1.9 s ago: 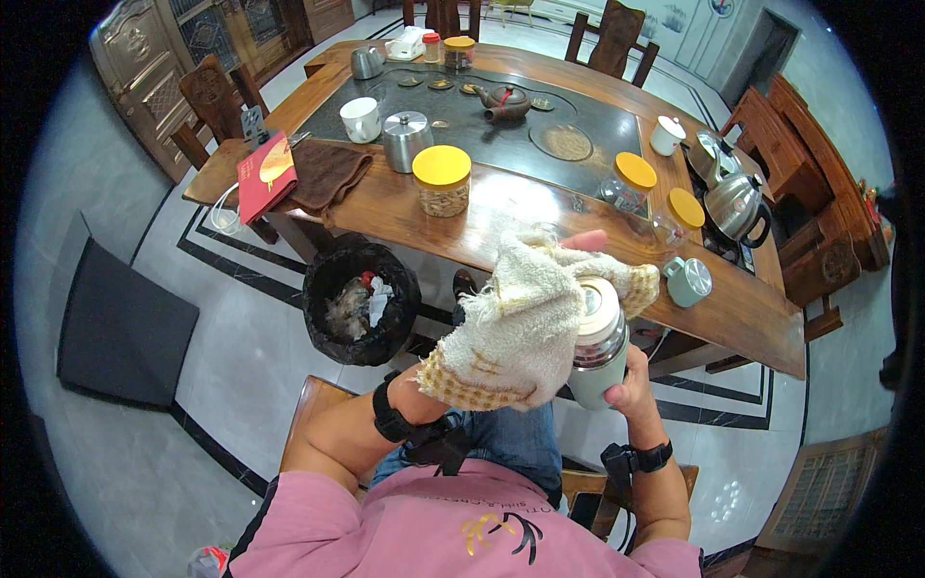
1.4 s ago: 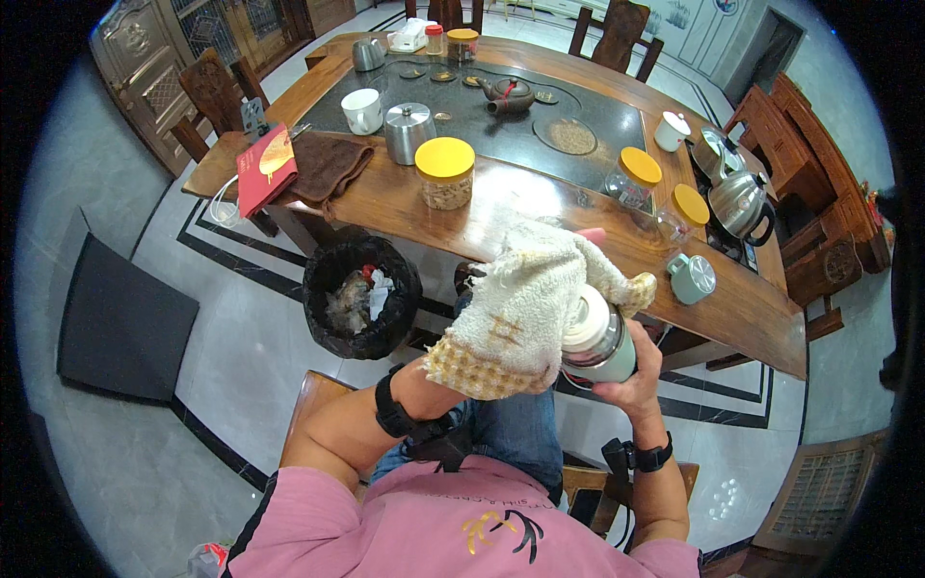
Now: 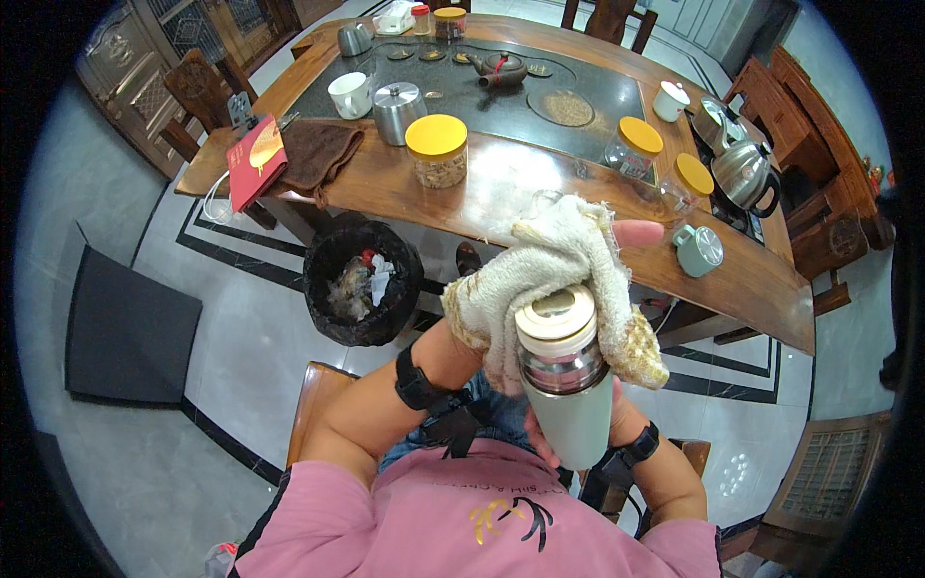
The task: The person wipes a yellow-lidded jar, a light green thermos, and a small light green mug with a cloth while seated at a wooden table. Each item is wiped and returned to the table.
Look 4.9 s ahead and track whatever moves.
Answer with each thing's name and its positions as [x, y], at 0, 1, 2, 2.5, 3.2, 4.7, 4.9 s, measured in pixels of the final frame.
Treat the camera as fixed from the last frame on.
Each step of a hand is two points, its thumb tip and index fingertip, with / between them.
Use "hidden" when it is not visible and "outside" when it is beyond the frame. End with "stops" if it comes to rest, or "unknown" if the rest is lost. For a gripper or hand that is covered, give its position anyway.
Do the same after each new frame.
white and yellow checked cloth: [549, 267] [511, 283] [499, 241] [524, 266] [498, 265] [528, 256] [536, 295]
light green thermos: [567, 383] [576, 262] [563, 286] [571, 244] [573, 273] [580, 250] [588, 242]
left hand: [579, 240]/[633, 227] [557, 286]/[545, 230] [525, 178]/[535, 142] [562, 292]/[561, 229] [525, 306]/[540, 260] [561, 260]/[572, 224] [555, 315]/[568, 279]
right hand: [626, 378]/[518, 425] [564, 312]/[593, 268] [581, 303]/[548, 301] [555, 288]/[584, 262] [641, 322]/[542, 302] [629, 283]/[574, 283] [633, 286]/[561, 302]

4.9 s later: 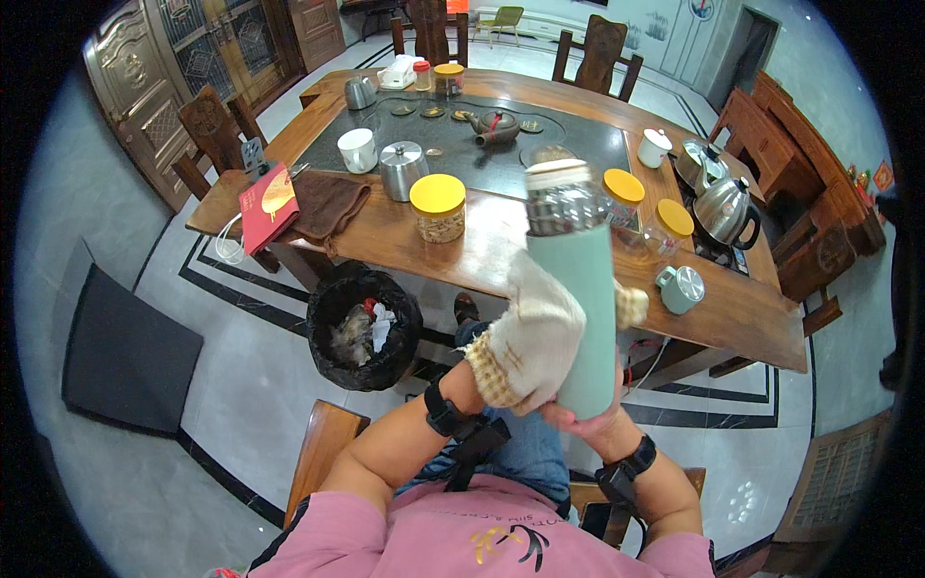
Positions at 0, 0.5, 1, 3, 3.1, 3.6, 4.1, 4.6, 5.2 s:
white and yellow checked cloth: [529, 340] [560, 338] [558, 374] [531, 346] [528, 343] [488, 326] [494, 324] [498, 322] [482, 359]
light green thermos: [575, 289] [592, 274] [631, 298] [596, 391] [645, 374] [631, 214] [569, 176] stops
left hand: [547, 357]/[558, 323] [588, 299]/[575, 277] [608, 358]/[597, 307] [582, 326]/[597, 314] [572, 312]/[593, 298] [479, 273]/[514, 258] [494, 271]/[513, 260] [507, 271]/[523, 263] [477, 314]/[504, 322]
right hand: [617, 326]/[550, 343] [616, 252]/[646, 206] [680, 217]/[652, 187] [570, 431]/[617, 338] [653, 441]/[693, 311] [631, 180]/[667, 150] [550, 145]/[588, 120] [560, 151]/[597, 119] [671, 319]/[707, 276]

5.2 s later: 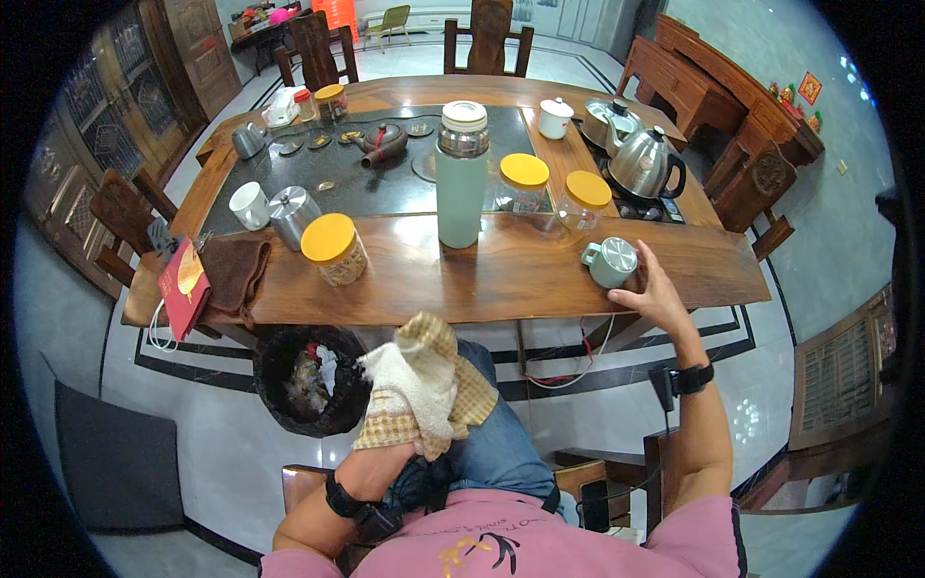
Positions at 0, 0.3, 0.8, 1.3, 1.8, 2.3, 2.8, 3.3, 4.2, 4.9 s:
white and yellow checked cloth: [422, 387] [430, 372] [503, 342] [475, 333] [447, 336] [469, 358] [447, 348] [467, 353] [473, 371] [455, 368]
small light green mug: [611, 262] [602, 260] [535, 297] [529, 318] [499, 350] [511, 370] [480, 339] [495, 356] [502, 336] [485, 372]
left hand: [403, 345]/[434, 344] [383, 332]/[442, 328] [476, 320]/[504, 296] [520, 338]/[506, 296] [480, 357]/[482, 307] [510, 386]/[515, 330] [482, 322]/[475, 291] [515, 368]/[505, 316] [512, 362]/[492, 312] [507, 385]/[489, 321]
right hand: [609, 293]/[638, 238] [590, 272]/[614, 237] [573, 302]/[535, 267] [559, 306]/[536, 272] [510, 377]/[546, 277] [488, 417]/[512, 309] [542, 341]/[526, 280] [511, 331]/[504, 298] [552, 278]/[513, 290] [489, 383]/[510, 315]

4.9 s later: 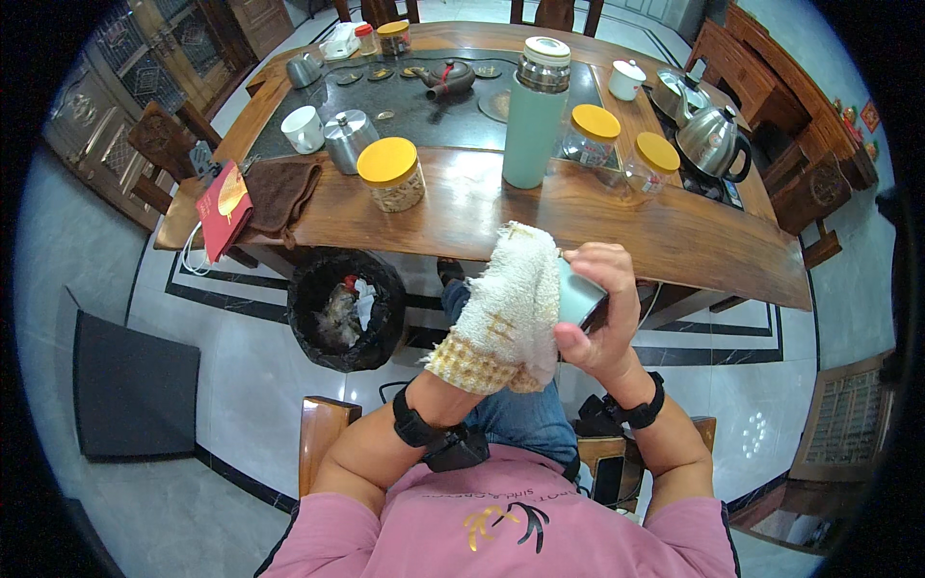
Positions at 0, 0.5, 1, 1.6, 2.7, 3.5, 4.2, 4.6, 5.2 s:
white and yellow checked cloth: [506, 311] [519, 283] [526, 293] [496, 277] [509, 280] [534, 287] [515, 286] stops
small light green mug: [578, 293] [613, 262] [579, 275] [612, 256] [554, 271] [570, 274] [552, 273] stops
left hand: [556, 336]/[548, 266] [554, 321]/[539, 271] [575, 325]/[566, 264] [499, 281]/[495, 236] [535, 302]/[539, 255] [564, 301]/[553, 252] [497, 261]/[525, 243] [491, 258]/[521, 237] [504, 257]/[520, 241]
right hand: [547, 326]/[578, 257] [652, 228]/[602, 224] [625, 238]/[576, 239] [671, 238]/[595, 233] [596, 263]/[536, 272] [624, 255]/[547, 259] [590, 264]/[561, 265] [584, 271]/[576, 250] [583, 267]/[551, 283]

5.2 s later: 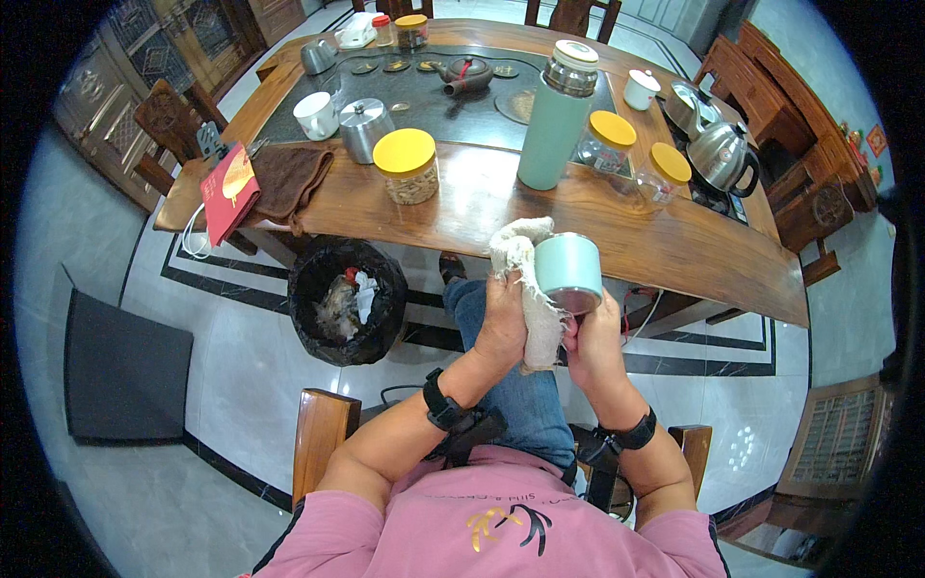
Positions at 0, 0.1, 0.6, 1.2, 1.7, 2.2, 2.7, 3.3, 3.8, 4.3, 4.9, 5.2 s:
white and yellow checked cloth: [528, 286] [527, 286] [516, 272] [485, 280] [510, 279] [513, 212] [542, 222] stops
small light green mug: [568, 272] [569, 273] [564, 272] [527, 249] [557, 267] [641, 40] [576, 63] [578, 66] [573, 64] [569, 57] [563, 55] [570, 62]
left hand: [518, 256]/[534, 241] [519, 261]/[532, 246] [560, 326]/[557, 276] [485, 236]/[526, 230] [510, 229]/[553, 232] [510, 168]/[522, 162] [567, 175]/[522, 146] [560, 180]/[522, 152] [565, 183]/[521, 149] stops
right hand: [595, 271]/[563, 285] [583, 281]/[560, 290] [579, 276]/[553, 269] [560, 294]/[581, 252] [562, 327]/[542, 252] [659, 44]/[662, 31] [575, 66]/[590, 42] [569, 91]/[590, 41] [576, 78]/[576, 30] [585, 65]/[588, 5] [578, 82]/[568, 24] [567, 86]/[581, 33]

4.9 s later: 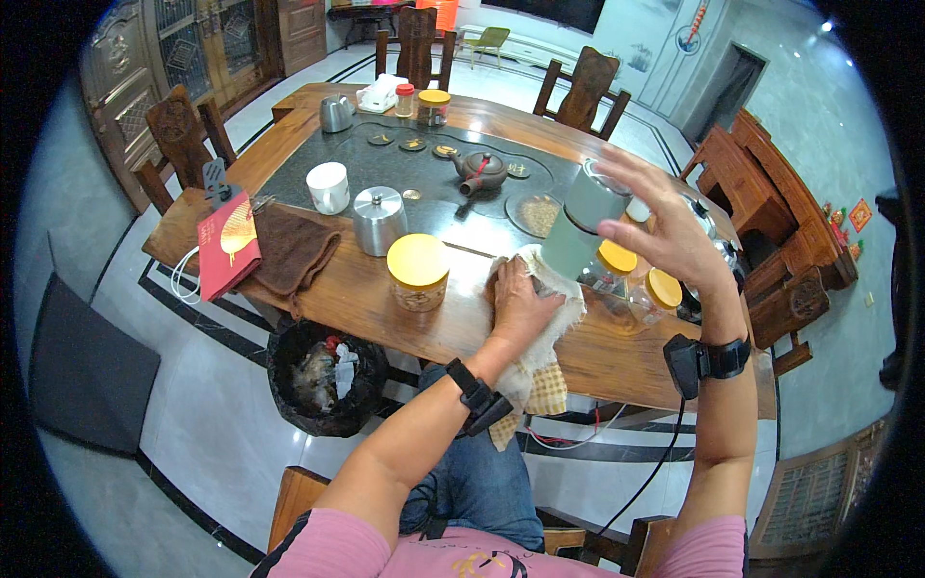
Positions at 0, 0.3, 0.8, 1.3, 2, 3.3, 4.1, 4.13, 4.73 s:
white and yellow checked cloth: [539, 337] [538, 338] [537, 336] [533, 336] [554, 324] [545, 423] [519, 494] [516, 493] [568, 476]
light green thermos: [571, 243] [570, 246] [569, 245] [569, 245] [594, 244] [654, 416] [632, 484] [632, 483] [622, 411]
small light green mug: [596, 197] [597, 197] [594, 196] [601, 203] [614, 199] [723, 284] [722, 400] [721, 400] [646, 295]
left hand: [562, 300]/[524, 257] [561, 300]/[522, 256] [561, 297]/[527, 260] [559, 290]/[526, 248] [590, 278]/[556, 246] [631, 387]/[633, 359] [579, 441]/[600, 404] [580, 439]/[598, 408] [568, 424]/[607, 385]
right hand: [602, 224]/[605, 160] [588, 220]/[611, 164] [585, 212]/[599, 166] [599, 228]/[590, 165] [578, 189]/[620, 162] [741, 289]/[705, 209] [815, 391]/[722, 280] [816, 387]/[722, 283] [750, 349]/[692, 255]

